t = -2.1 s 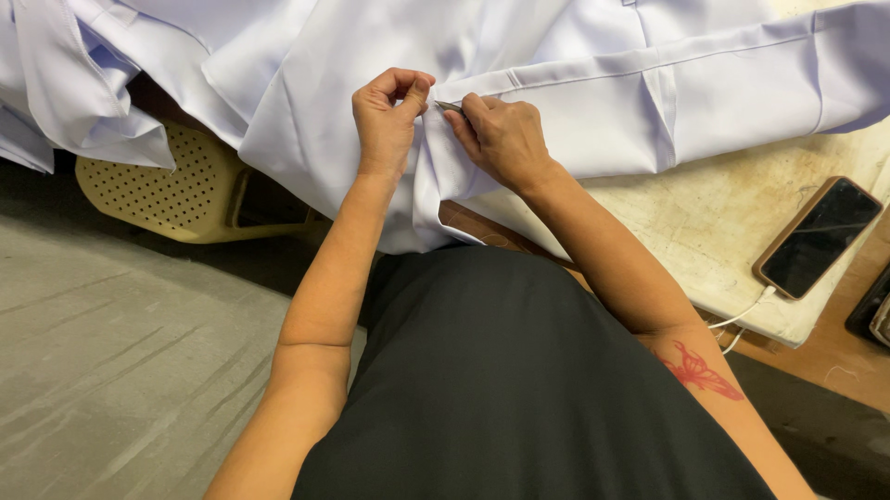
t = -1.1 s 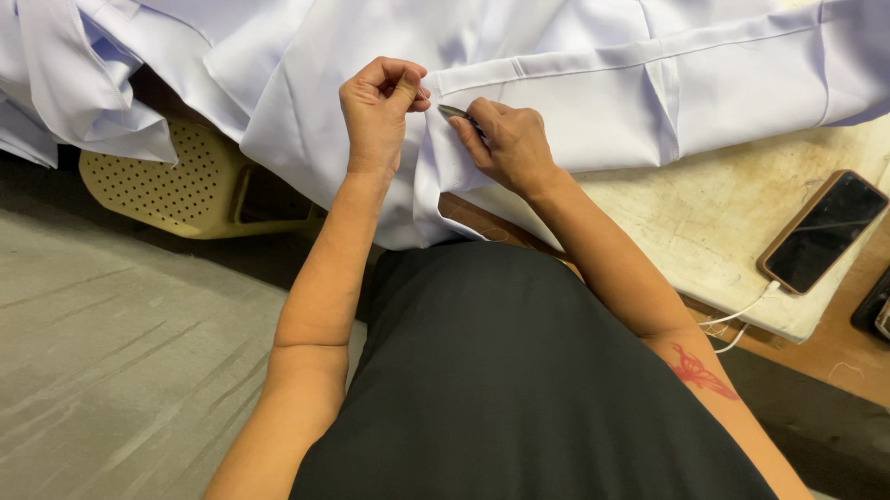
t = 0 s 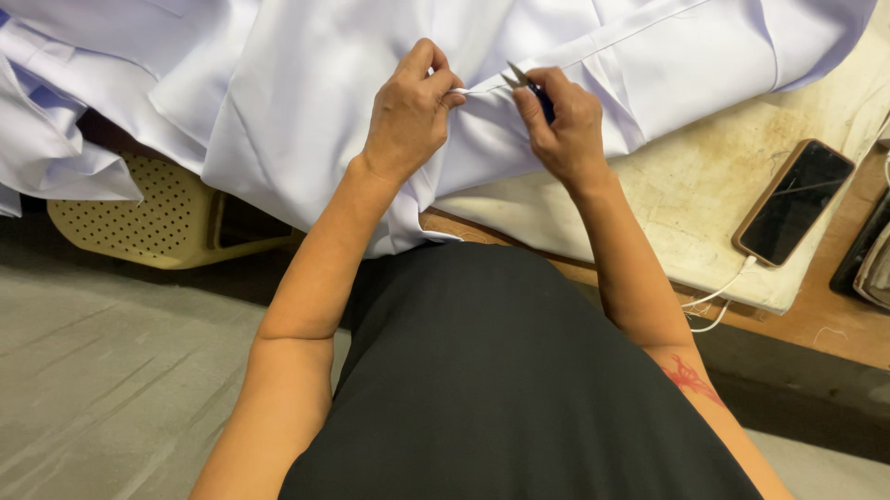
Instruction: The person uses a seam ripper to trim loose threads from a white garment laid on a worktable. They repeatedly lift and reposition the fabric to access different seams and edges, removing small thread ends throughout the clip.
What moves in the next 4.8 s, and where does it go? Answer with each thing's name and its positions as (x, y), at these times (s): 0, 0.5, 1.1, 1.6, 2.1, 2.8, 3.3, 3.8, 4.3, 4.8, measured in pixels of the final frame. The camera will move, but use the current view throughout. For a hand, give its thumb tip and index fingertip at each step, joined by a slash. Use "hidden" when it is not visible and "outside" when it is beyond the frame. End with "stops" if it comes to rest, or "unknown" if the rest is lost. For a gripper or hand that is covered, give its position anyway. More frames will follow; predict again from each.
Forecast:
blue-handled thread snips: (530, 87) (509, 117) (508, 118) (513, 102) (515, 107) (616, 103) (626, 131) (587, 173) (591, 174) (593, 178)
white garment: (452, 76) (443, 82) (446, 85) (451, 85) (454, 86) (451, 92) (436, 103) (445, 93) (444, 99) (443, 101)
left hand: (463, 96)/(455, 93) (468, 101)/(460, 105) (467, 102)/(462, 109) (470, 105)/(466, 107) (471, 112)/(469, 108) (436, 162)/(445, 142) (532, 116)/(523, 93) (563, 132)/(569, 112) (569, 136)/(574, 114) (569, 138)/(566, 104)
right hand: (519, 90)/(528, 89) (486, 115)/(505, 120) (493, 112)/(507, 120) (515, 106)/(518, 124) (516, 109)/(522, 127) (591, 94)/(606, 99) (598, 134)/(641, 103) (569, 171)/(586, 167) (573, 171)/(589, 168) (576, 173)/(591, 172)

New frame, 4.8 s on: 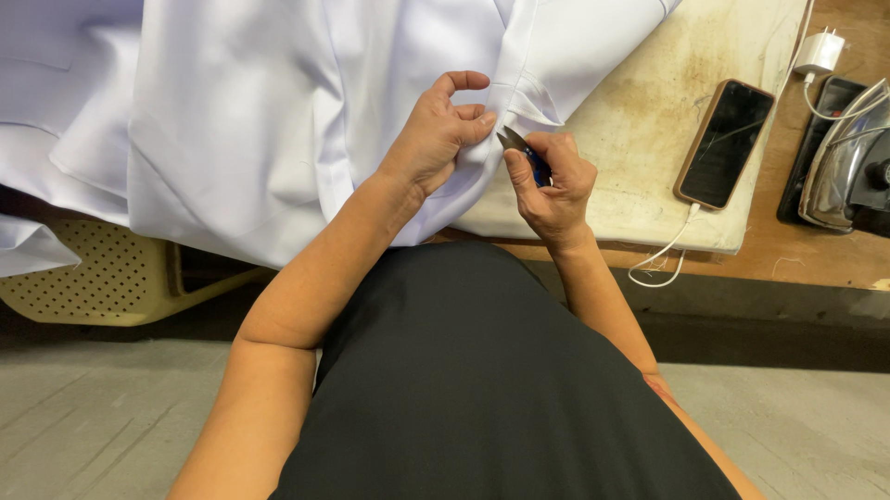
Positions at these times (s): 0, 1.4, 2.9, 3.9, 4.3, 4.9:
blue-handled thread snips: (526, 153) (557, 66) (566, 74) (582, 47) (623, 56) (573, 74)
white garment: (359, 104) (384, 72) (391, 68) (380, 92) (378, 66) (265, 48)
left hand: (494, 116)/(487, 81) (524, 43)/(528, 29) (550, 69)/(559, 28) (472, 199)/(491, 154) (398, 192)/(422, 132) (472, 165)/(532, 21)
right hand: (507, 151)/(522, 146) (549, 60)/(549, 68) (564, 83)/(561, 91) (577, 48)/(595, 30) (583, 67)/(616, 19) (532, 86)/(543, 12)

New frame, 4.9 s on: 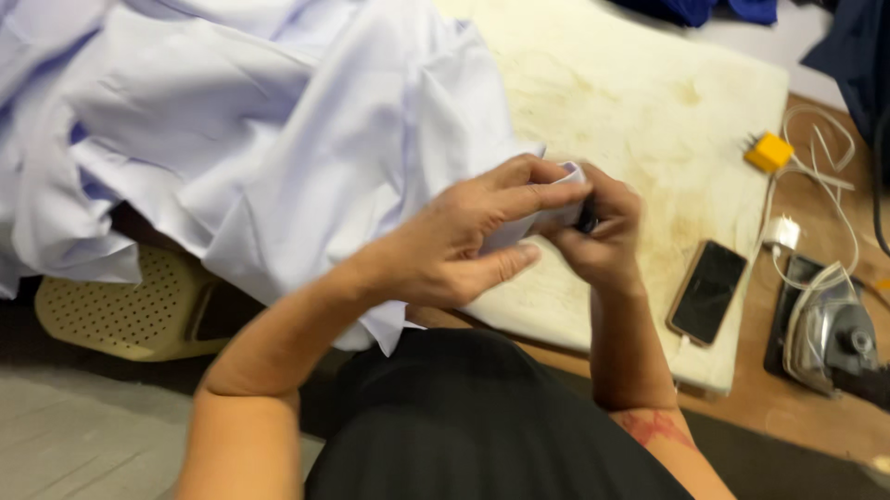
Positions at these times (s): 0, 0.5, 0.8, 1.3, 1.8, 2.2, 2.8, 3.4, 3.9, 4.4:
blue-handled thread snips: (587, 218) (448, 255) (371, 276) (663, 134) (611, 165) (583, 182) (552, 201) (507, 196) (487, 171) (475, 187)
white garment: (375, 153) (428, 189) (456, 190) (485, 169) (550, 170) (609, 171) (533, 169) (507, 168) (502, 164) (509, 163)
left hand: (532, 255)/(591, 183) (252, 263)/(200, 256) (321, 255)/(331, 262) (294, 159)/(295, 111) (562, 185)/(625, 99) (344, 65)/(367, 73) (387, 196)/(381, 129) (413, 178)/(415, 180) (434, 186)/(425, 173) (427, 171)/(422, 176)
right hand: (557, 220)/(571, 175) (581, 221)/(596, 172) (346, 301)/(350, 258) (608, 188)/(600, 174) unknown

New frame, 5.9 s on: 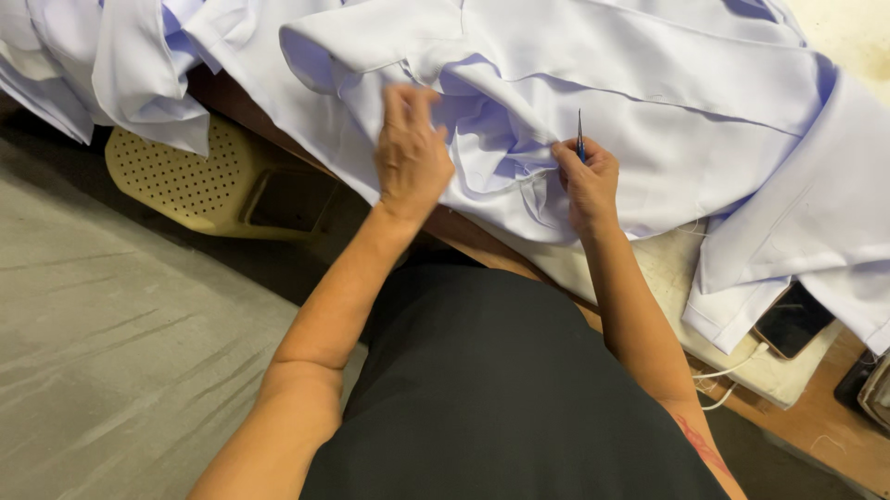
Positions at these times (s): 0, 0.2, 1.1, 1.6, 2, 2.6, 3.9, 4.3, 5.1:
blue-handled thread snips: (580, 143) (587, 141) (529, 147) (538, 145) (556, 134) (564, 157) (556, 136) (576, 169) (648, 215)
white garment: (598, 125) (605, 126) (635, 128) (632, 132) (636, 132) (646, 129) (649, 128) (683, 146) (708, 174)
left hand: (446, 132)/(431, 94) (414, 70)/(431, 50) (504, 132)/(516, 111) (506, 133)/(516, 110) (507, 133)/(519, 119) (516, 113)/(522, 107) (535, 120)/(539, 109) (544, 149)/(555, 130) (619, 206)/(626, 198)
right hand: (555, 146)/(557, 155) (565, 147)/(568, 153) (515, 150)/(535, 150) (527, 149)/(543, 152) (542, 137)/(551, 123) (554, 153)/(558, 164) (544, 142)/(551, 149) (554, 163)/(584, 144) (632, 213)/(653, 207)

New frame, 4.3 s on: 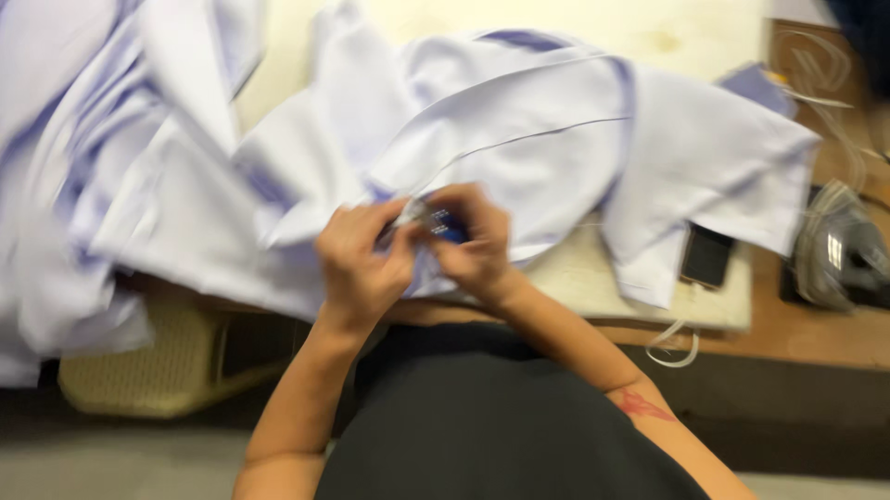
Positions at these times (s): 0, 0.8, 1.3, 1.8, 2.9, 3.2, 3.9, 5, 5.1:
blue-handled thread snips: (439, 222) (518, 230) (566, 176) (553, 180) (530, 215) (523, 212) (528, 208) (534, 195) (534, 179)
white garment: (515, 167) (553, 176) (556, 155) (539, 157) (544, 159) (542, 159) (542, 161) (534, 158) (534, 160)
left hand: (405, 218)/(404, 202) (496, 231)/(496, 224) (511, 204)/(505, 208) (517, 211)/(512, 209) (495, 194)/(499, 192) (498, 196)/(502, 194) (498, 195)/(502, 193) (508, 216)/(502, 209) (504, 211)/(501, 210)
right hand: (420, 225)/(435, 200) (505, 234)/(517, 224) (545, 174)/(536, 186) (532, 176)/(532, 190) (515, 213)/(519, 219) (511, 210)/(516, 217) (513, 208)/(516, 216) (509, 187)/(515, 196) (510, 180)/(509, 194)

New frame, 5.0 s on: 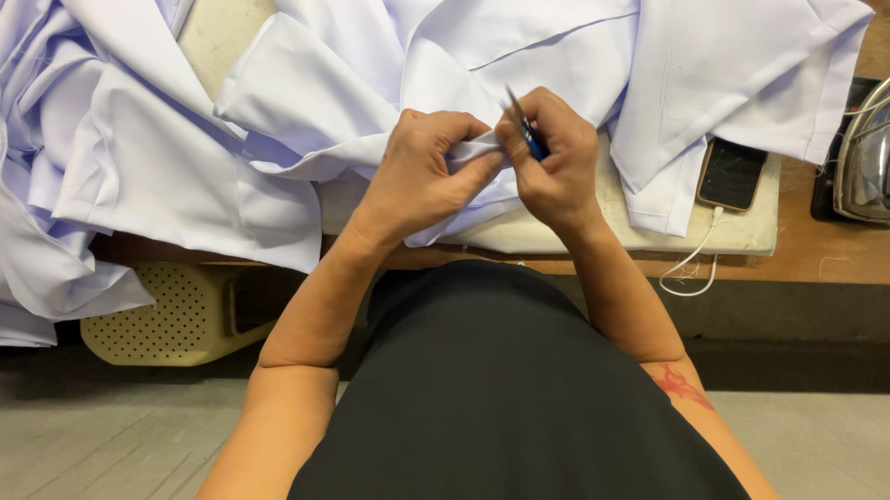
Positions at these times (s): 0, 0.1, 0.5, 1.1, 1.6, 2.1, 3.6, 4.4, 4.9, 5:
blue-handled thread snips: (526, 128) (525, 108) (539, 152) (513, 166) (542, 139) (556, 143) (666, 170) (664, 109) (526, 112) (538, 103)
white garment: (521, 83) (522, 85) (524, 84) (548, 96) (570, 81) (529, 74) (497, 112) (485, 114) (494, 92) (502, 84)
left hand: (497, 156)/(491, 149) (492, 151)/(490, 150) (484, 133)/(488, 136) (498, 144)/(499, 144) (519, 141)/(522, 130) (495, 123)/(521, 104) (223, 159)/(255, 122) (376, 150)/(391, 139) unknown
right hand: (496, 122)/(505, 131) (498, 114)/(500, 130) (501, 134)/(521, 138) (522, 167)/(518, 145) (546, 154)/(545, 137) (542, 136)/(552, 143) (653, 158)/(667, 160) (654, 105)/(652, 117) (491, 129)/(494, 134) (499, 125)/(503, 131)

